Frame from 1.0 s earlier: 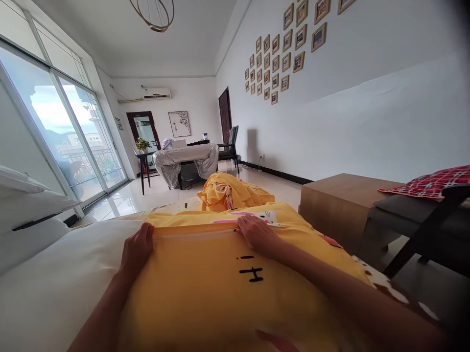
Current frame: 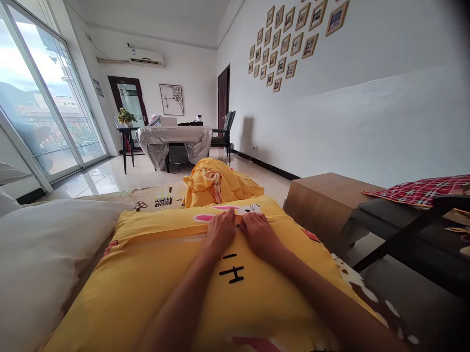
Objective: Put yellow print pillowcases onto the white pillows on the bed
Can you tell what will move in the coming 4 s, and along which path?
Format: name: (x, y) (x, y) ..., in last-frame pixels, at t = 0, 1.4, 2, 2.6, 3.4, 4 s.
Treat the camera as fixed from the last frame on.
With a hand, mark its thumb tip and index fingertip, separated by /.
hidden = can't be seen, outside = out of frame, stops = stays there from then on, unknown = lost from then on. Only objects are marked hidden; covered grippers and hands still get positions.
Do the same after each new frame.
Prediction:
pillow in yellow rabbit-print pillowcase: (217, 274) (203, 276) (211, 272) (203, 279) (206, 281) (206, 268)
left hand: (233, 215)/(233, 219) (235, 226)/(237, 227) (156, 237)/(158, 241) (103, 232)/(103, 238) (109, 257)/(115, 262) (182, 208)/(185, 205)
right hand: (242, 223)/(241, 227) (275, 220)/(282, 225) (268, 221)/(265, 220) (282, 209)/(279, 214) (283, 230)/(280, 236) (190, 221)/(192, 210)

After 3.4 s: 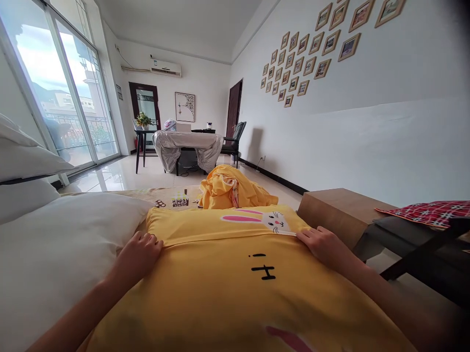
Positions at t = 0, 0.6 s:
pillow in yellow rabbit-print pillowcase: (239, 276) (236, 265)
left hand: (152, 245)/(154, 251) (214, 208)/(214, 206)
right hand: (308, 237)/(304, 242) (221, 221)/(220, 211)

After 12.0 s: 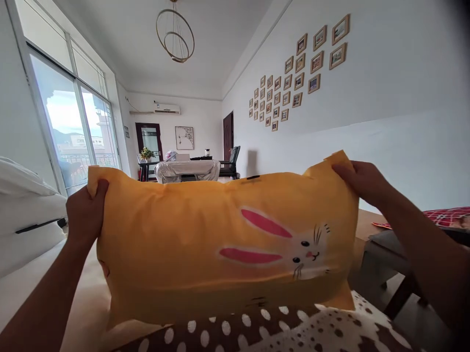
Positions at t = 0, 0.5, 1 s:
pillow in yellow rabbit-print pillowcase: (228, 244) (231, 265) (234, 266)
left hand: (109, 182)/(104, 200) (108, 207)/(107, 222) (87, 218)/(80, 206)

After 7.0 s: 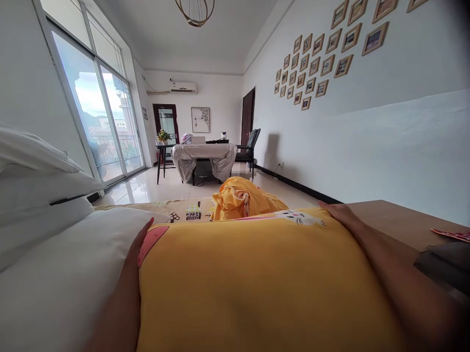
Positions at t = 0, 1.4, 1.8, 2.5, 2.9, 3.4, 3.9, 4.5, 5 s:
pillow in yellow rabbit-print pillowcase: (253, 281) (266, 316) (267, 319) (263, 321) (257, 324) (260, 334) (259, 294) (259, 280) (260, 285)
left hand: (159, 219)/(173, 229) (155, 262)/(158, 273) (172, 263)/(177, 251) (234, 244)/(234, 246) (225, 313)/(224, 272) outside unknown
right hand: (320, 200)/(325, 216) (363, 272)/(361, 291) (348, 275)/(344, 266) outside (282, 341)/(265, 321) (287, 310)/(281, 308) (199, 280)/(195, 255) outside/(174, 346) (207, 340)/(192, 324)

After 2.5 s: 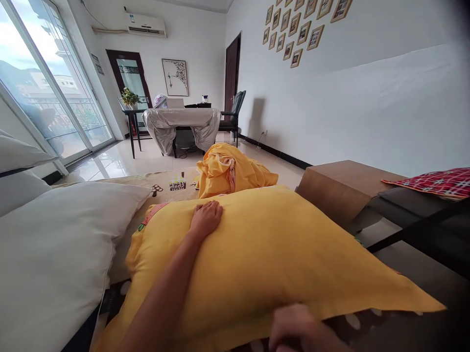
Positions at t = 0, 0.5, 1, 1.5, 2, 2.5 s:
pillow in yellow rabbit-print pillowcase: (250, 264) (245, 267) (247, 275) (246, 245) (245, 233) (247, 237)
left hand: (221, 206)/(221, 208) (215, 264)/(212, 231) (226, 325)/(229, 296) unknown
right hand: (270, 312)/(268, 318) (265, 275)/(251, 264) (273, 253)/(267, 253) (187, 241)/(181, 221) (191, 299)/(168, 298) (199, 289)/(184, 279)

